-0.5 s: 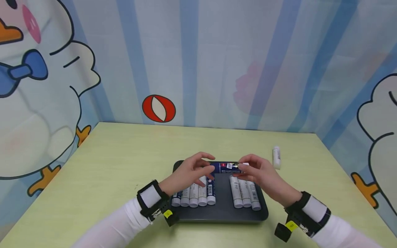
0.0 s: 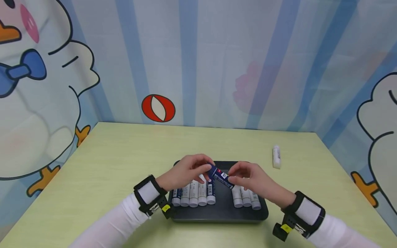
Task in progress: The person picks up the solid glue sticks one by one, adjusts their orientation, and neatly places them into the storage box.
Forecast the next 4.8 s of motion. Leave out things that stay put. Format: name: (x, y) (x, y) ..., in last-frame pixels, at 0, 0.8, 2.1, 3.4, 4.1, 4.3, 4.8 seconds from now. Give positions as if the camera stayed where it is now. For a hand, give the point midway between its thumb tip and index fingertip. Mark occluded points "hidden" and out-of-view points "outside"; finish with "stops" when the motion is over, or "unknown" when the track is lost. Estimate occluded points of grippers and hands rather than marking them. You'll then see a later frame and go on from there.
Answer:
dark blue glue stick: (222, 178) (227, 180) (226, 189) stops
white glue stick: (277, 156) (277, 156) (277, 156) (277, 156) (275, 156) (276, 155) (276, 146)
left hand: (211, 164) (186, 160) (174, 178) stops
right hand: (226, 172) (225, 177) (224, 186) (263, 144) (271, 154) (270, 155) (271, 144)

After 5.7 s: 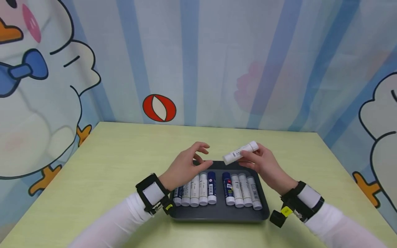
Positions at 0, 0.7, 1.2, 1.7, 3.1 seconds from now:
white glue stick: (241, 153) (224, 166) (220, 177) (227, 178) (220, 189)
left hand: (210, 153) (211, 163) (211, 166) (179, 163) (175, 180)
right hand: (238, 147) (223, 162) (217, 175) (224, 174) (217, 182)

